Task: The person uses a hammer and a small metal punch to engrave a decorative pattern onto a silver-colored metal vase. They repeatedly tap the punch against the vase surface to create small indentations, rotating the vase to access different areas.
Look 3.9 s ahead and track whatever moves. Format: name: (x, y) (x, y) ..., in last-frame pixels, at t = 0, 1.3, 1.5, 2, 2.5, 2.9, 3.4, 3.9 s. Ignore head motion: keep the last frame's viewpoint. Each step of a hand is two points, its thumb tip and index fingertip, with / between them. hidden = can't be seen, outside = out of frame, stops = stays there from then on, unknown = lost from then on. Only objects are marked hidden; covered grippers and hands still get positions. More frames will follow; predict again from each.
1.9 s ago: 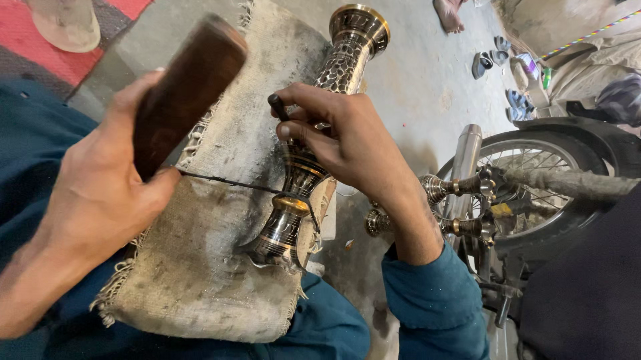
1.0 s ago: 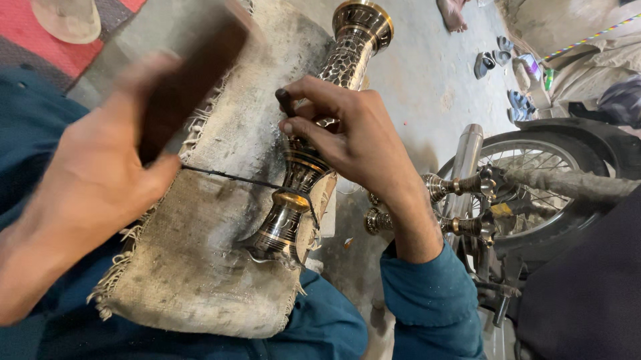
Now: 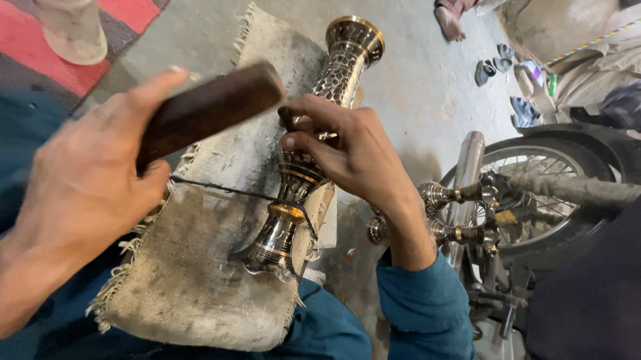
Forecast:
dark wooden mallet stick: (180, 120) (216, 117) (224, 118) (241, 108) (243, 127) (252, 130) (268, 128) (271, 114)
small metal punch: (286, 118) (308, 125) (312, 129) (321, 133) (328, 140) (334, 146) (341, 147) (349, 147)
left hand: (159, 163)/(170, 70) (198, 161)/(198, 65) (193, 154)/(206, 63) (216, 158)/(225, 58) (197, 159)/(250, 81) (204, 161)/(257, 87) (222, 159)/(277, 80) (242, 150)/(283, 69)
right hand: (289, 140)/(282, 108) (313, 141)/(305, 110) (314, 147)/(310, 119) (321, 150)/(318, 118) (327, 150)/(324, 132) (334, 157)/(331, 134) (342, 158)/(339, 137) (350, 162)/(350, 135)

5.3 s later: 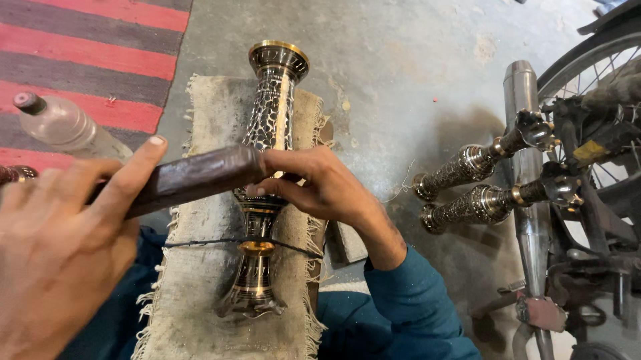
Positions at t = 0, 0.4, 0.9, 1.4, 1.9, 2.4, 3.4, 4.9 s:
dark wooden mallet stick: (160, 188) (164, 186) (171, 180) (178, 178) (121, 197) (39, 253) (24, 249) (31, 219)
small metal punch: hidden (253, 184) (289, 187) (320, 190) (347, 193) (346, 292) (116, 170) (132, 181)
left hand: (132, 221)/(157, 149) (133, 213)/(155, 144) (138, 198)/(163, 134) (150, 190)/(173, 127) (126, 234)/(111, 167) (207, 314)/(210, 269) (59, 254)/(33, 210) (48, 252)/(2, 172)
right hand: (258, 190)/(246, 174) (264, 191)/(256, 179) (268, 192)/(262, 175) (272, 194)/(265, 176) (343, 195)/(342, 186) (346, 292)/(348, 283) (113, 189)/(119, 155) (142, 188)/(121, 158)

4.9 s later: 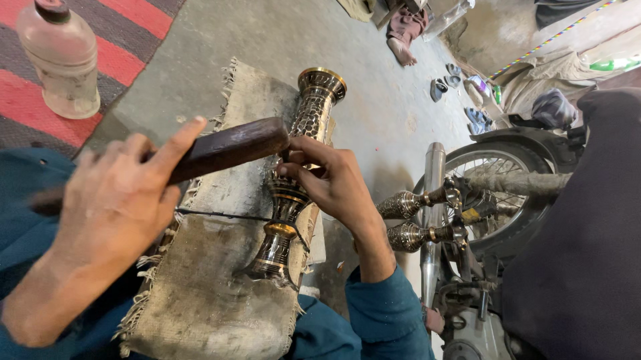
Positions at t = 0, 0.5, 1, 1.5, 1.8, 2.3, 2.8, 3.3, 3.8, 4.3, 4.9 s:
dark wooden mallet stick: (185, 160) (188, 157) (200, 158) (213, 153) (225, 156) (232, 162) (244, 161) (263, 157) (270, 156) (270, 164) (284, 155)
small metal punch: (284, 157) (287, 158) (293, 161) (304, 163) (310, 164) (316, 167) (321, 171) (327, 173) (332, 175) (339, 178) (342, 177)
left hand: (178, 191)/(197, 119) (176, 183)/(201, 118) (185, 187)/(209, 118) (200, 183)/(214, 114) (216, 192)/(232, 120) (205, 185)/(247, 130) (222, 181)/(257, 126) (260, 181)/(277, 118) (262, 186)/(290, 125) (244, 183)/(293, 139) (276, 180)/(307, 121)
right hand: (291, 164)/(283, 139) (292, 166)/(284, 146) (296, 172)/(293, 148) (304, 176)/(305, 151) (310, 177)/(308, 154) (317, 179)/(312, 157) (322, 181)/(319, 162) (327, 185)/(326, 163) (331, 187)/(331, 166) (338, 189)/(339, 165) (341, 188)/(342, 166)

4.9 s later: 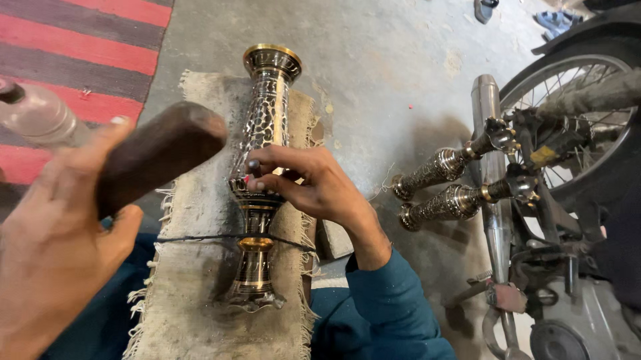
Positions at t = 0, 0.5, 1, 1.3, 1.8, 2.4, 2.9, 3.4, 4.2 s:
dark wooden mallet stick: (138, 168) (174, 178) (193, 171) (196, 162) (212, 158) (216, 161) (222, 148) (215, 148) (135, 218)
small metal punch: (253, 168) (263, 178) (273, 173) (278, 170) (287, 170) (293, 173) (297, 176) (300, 178) (342, 253)
left hand: (135, 202)/(120, 118) (133, 204)/(165, 146) (145, 179)/(176, 132) (163, 177)/(185, 124) (177, 175)/(205, 121) (174, 171)/(212, 120) (184, 164)/(220, 107) (193, 174)/(217, 110) (152, 236)/(147, 189)
right hand: (259, 181)/(247, 154) (266, 185)/(255, 165) (272, 186)/(267, 173) (283, 182)/(274, 165) (288, 183)/(282, 167) (293, 187)/(290, 175) (300, 187)/(295, 172) (304, 189)/(301, 177) (342, 254)/(345, 247)

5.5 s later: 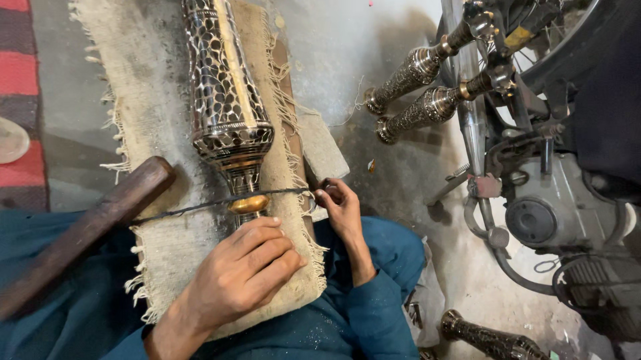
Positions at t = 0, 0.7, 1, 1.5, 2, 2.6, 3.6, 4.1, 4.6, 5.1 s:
dark wooden mallet stick: (82, 238) (87, 235) (81, 226) (63, 206) (68, 185) (28, 167) (102, 167) (130, 149) (138, 129) (167, 128)
small metal punch: (325, 190) (250, 112) (194, 110) (201, 122) (205, 121) (211, 121) (236, 130) (249, 123) (263, 114) (272, 113)
engraved metal vase: (230, 120) (244, 112) stops
left hand: (301, 263)/(295, 253) (110, 253)/(96, 221) (120, 267)/(75, 223) (104, 242)/(36, 172) (70, 218)/(24, 131) (76, 209)/outside (95, 193)/(66, 104) (100, 178)/(87, 79) (125, 158)/(116, 82) (127, 164)/(134, 80)
right hand: (319, 190)/(320, 182) (249, 127)/(239, 102) (205, 132)/(183, 103) (215, 138)/(186, 109) (218, 143)/(193, 114) (223, 136)/(200, 107) (245, 133)/(226, 112) (257, 133)/(245, 113) (269, 129)/(255, 106) (276, 126)/(266, 99)

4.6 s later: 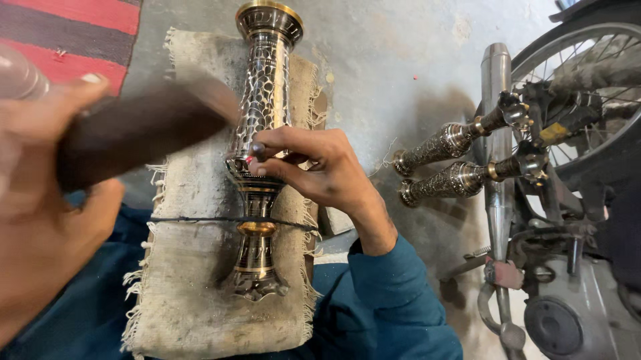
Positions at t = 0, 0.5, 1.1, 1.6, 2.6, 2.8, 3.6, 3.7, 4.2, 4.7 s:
dark wooden mallet stick: (120, 140) (159, 145) (174, 136) (185, 125) (224, 133) (222, 132) (235, 134) (240, 134) (115, 181) (46, 226)
small metal punch: (256, 152) (265, 153) (273, 153) (283, 150) hidden hidden hidden hidden (375, 192) (350, 259)
engraved metal vase: (261, 148) (261, 148) (261, 148) (261, 148) (261, 148) (261, 148) (261, 148) (261, 148) (261, 148) (248, 149)
left hand: (113, 163)/(117, 98) (119, 170)/(141, 100) (130, 157)/(156, 90) (144, 144)/(167, 79) (163, 132)/(211, 84) (159, 136)/(212, 82) (175, 126)/(238, 71) (167, 132)/(235, 83) (122, 211)/(107, 167) (278, 327)/(295, 281)
right hand: (259, 166)/(251, 143) (267, 165)/(263, 139) (278, 160)/(270, 140) (283, 159)/(275, 144) (294, 163)/(288, 149) (293, 166)/(289, 149) (302, 167)/(303, 145) (296, 168)/(295, 159) (372, 196)/(376, 189) (352, 259)/(352, 254)

